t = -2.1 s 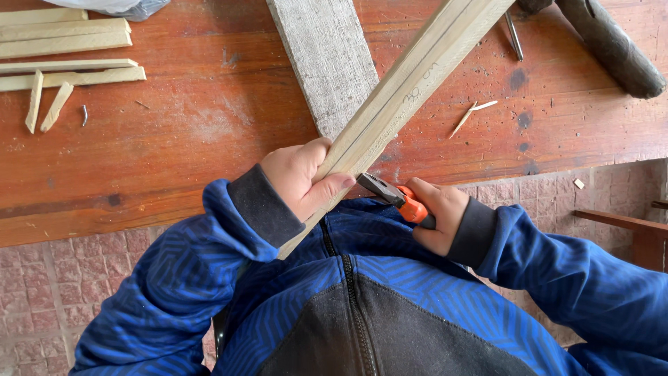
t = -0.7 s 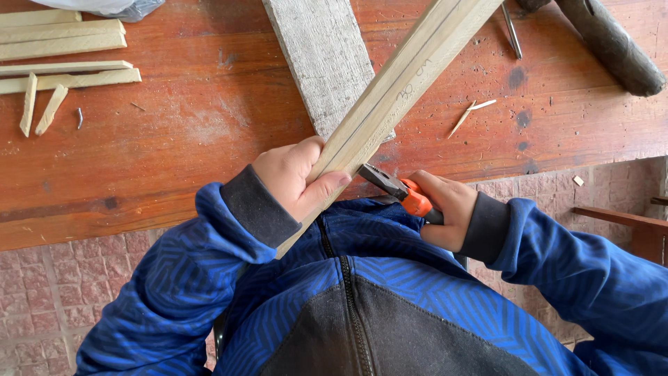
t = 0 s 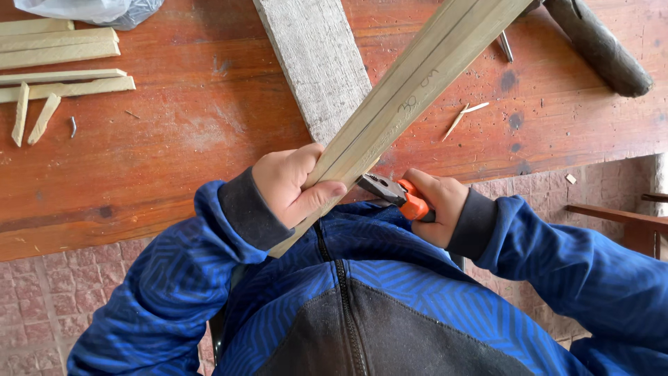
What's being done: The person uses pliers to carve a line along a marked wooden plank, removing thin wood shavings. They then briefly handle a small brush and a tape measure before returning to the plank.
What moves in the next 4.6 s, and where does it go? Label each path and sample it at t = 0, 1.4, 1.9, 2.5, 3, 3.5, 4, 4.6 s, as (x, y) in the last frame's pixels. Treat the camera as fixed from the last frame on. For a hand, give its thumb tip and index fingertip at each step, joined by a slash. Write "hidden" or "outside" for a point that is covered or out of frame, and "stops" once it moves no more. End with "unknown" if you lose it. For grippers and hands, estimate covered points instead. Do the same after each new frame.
pale wooden plank with pencil line and knot: (395, 102) (375, 99) (385, 107) (369, 105) (375, 97) (354, 77) (378, 66) (396, 69)
orange-handled pliers: (411, 202) (411, 198) (414, 200) (409, 194) (411, 191) (419, 184) (423, 187) (425, 179)
thin wood splinter: hidden hidden hidden hidden hidden (357, 156) (410, 177) (410, 177)
left hand: (346, 182)/(324, 176) (334, 179)/(315, 175) (337, 184)/(319, 176) (329, 178)/(311, 174) (328, 180)/(310, 167) (330, 163)/(312, 165) (343, 144)/(328, 159) (350, 150)/(331, 149)
right hand: (416, 227)/(403, 199) (419, 226)/(404, 197) (419, 227)/(405, 200) (421, 223)/(405, 196) (419, 217)/(407, 192) (430, 213)/(414, 187) (438, 218)/(417, 187) (437, 208)/(427, 181)

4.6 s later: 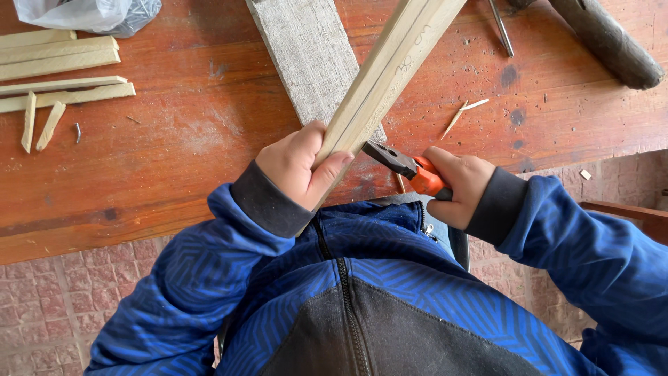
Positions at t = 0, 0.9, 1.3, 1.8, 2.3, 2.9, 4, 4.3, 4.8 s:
pale wooden plank with pencil line and knot: (388, 67) (379, 59) (385, 66) (370, 51) (349, 46) (376, 54) (368, 46) (350, 45) (370, 50)
left hand: (344, 150)/(326, 149) (341, 146)/(322, 157) (343, 151)/(325, 154) (338, 140)/(318, 143) (335, 129)/(321, 146) (341, 140)/(323, 150) (341, 133)/(317, 131) (333, 126)/(328, 135) (339, 135)/(338, 148)
right hand: (437, 207)/(427, 179) (439, 214)/(413, 180) (437, 213)/(415, 181) (426, 201)/(417, 170) (431, 205)/(417, 173) (443, 207)/(413, 175) (428, 195)/(423, 168) (427, 209)/(412, 179) (436, 209)/(412, 187)

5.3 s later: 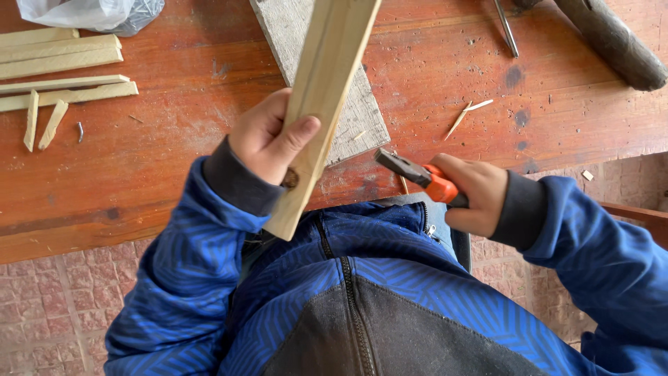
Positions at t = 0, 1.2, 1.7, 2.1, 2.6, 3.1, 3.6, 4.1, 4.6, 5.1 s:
pale wooden plank with pencil line and knot: (336, 42) (379, 36) (367, 45) (344, 36) (389, 44) (357, 30) (321, 51) (297, 59) (292, 53) (295, 46)
orange-handled pliers: (438, 186) (418, 172) (429, 188) (467, 188) (468, 190) (463, 182) (442, 172) (399, 88) outside outside
thin wood splinter: hidden hidden (361, 139) (415, 122) (411, 142) stops
left hand: (318, 111)/(309, 125) (350, 129)/(335, 120) (341, 131)/(334, 126) (331, 113)/(322, 107) (363, 125)/(357, 122) (305, 135)/(275, 60) (279, 106)/(280, 40) (280, 99)/(281, 33) (219, 144)/(203, 89) (61, 78)/(58, 47)
right hand: (453, 213)/(428, 184) (430, 199)/(429, 167) (442, 215)/(433, 188) (470, 219)/(452, 202) (483, 229)/(428, 203) (470, 213)/(434, 181) (443, 203)/(416, 171) (393, 116)/(385, 44) (292, 7)/outside (301, 41)/outside

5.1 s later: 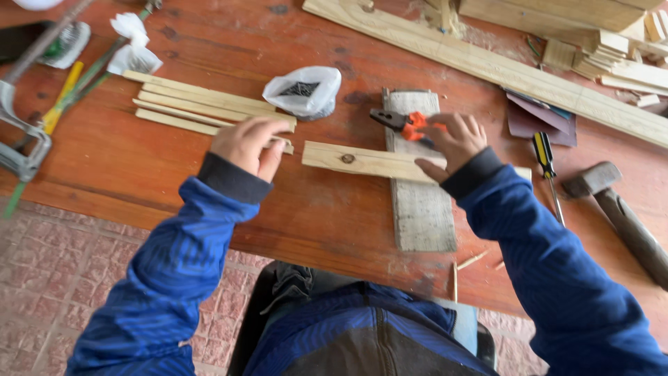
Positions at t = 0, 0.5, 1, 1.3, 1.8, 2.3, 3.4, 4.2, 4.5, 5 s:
small paintbrush: hidden outside outside outside (436, 250) (498, 287) (546, 273) (604, 298) (462, 234) (515, 270)
bent wood splinter: (501, 264) (501, 264) (501, 264) (501, 264) (501, 264) (501, 264) (503, 251) hidden hidden hidden
left hand: (281, 139)/(290, 124) (236, 12)/(240, 5) (247, 14)/(245, 6) (225, 12)/(224, 7) (396, 246)/(401, 240) (407, 263)/(416, 259) (398, 253)/(405, 253) (396, 242)/(400, 236) (395, 239)/(401, 231) (392, 237)/(399, 232)
right hand: (415, 164)/(419, 129) (388, 204)/(382, 186) (388, 181)/(395, 171) (403, 198)/(402, 175) (463, 258)/(451, 241) (501, 289)/(499, 292) (561, 272)/(556, 277) (615, 306)/(612, 308) (469, 240)/(463, 234) (521, 250)/(517, 271)

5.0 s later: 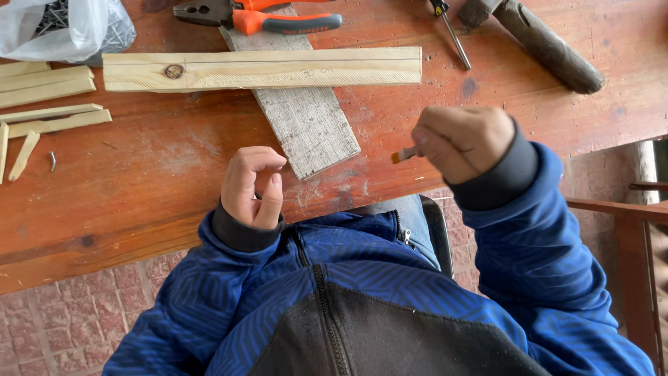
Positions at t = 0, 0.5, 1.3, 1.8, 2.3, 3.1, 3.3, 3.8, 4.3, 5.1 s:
pale wooden plank with pencil line and knot: (263, 69) (263, 69) (263, 69) (263, 69) (263, 69) (263, 69) (263, 69) (263, 69) (278, 86) (224, 163)
small paintbrush: (420, 150) (510, 162) (608, 179) (446, 144) (441, 83) (450, 75) (445, 69) hidden hidden (427, 80)
left hand: (275, 172)/(282, 163) (276, 172)/(284, 167) (278, 167)/(283, 164) (364, 257)/(393, 273) (335, 307)/(339, 326) (306, 264)/(312, 275) (342, 296)/(350, 308) (332, 304)/(342, 314) (226, 277)/(252, 265) (222, 214)/(217, 205)
right hand: (418, 125)/(423, 151) (534, 152)/(524, 166) (633, 168)/(613, 173) (467, 162)/(458, 156) (446, 111)/(448, 88) (442, 111)/(454, 91) (441, 110)/(454, 88) (385, 105)/(389, 40) (405, 100)/(405, 58) (342, 138)/(326, 90)

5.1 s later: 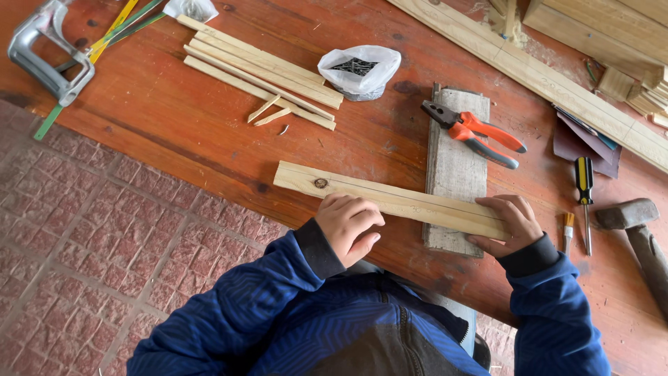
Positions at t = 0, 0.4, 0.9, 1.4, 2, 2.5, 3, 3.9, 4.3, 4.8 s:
yellow and green hacksaw blade: (94, 55) (94, 55) (94, 55) (94, 55) (94, 55) (87, 54) (44, 79) (257, 119) (646, 236) (635, 185)
left hand: (376, 233)/(379, 225) (315, 199)/(318, 193) (68, 81)/(62, 71) (133, 51)/(124, 30) (1, 53)/outside (59, 121)/(61, 131) (10, 152)/(6, 160) (261, 254)/(260, 253) (487, 309)/(477, 303) (449, 230)/(461, 198)
right hand: (469, 239)/(480, 201) (479, 233)/(499, 202) (493, 216)/(506, 193) (482, 200)/(490, 180) (497, 204)/(503, 184) (506, 211)/(513, 189) (508, 222)/(513, 201) (489, 252)/(495, 237) (489, 285)/(469, 259) (565, 229)/(544, 220)

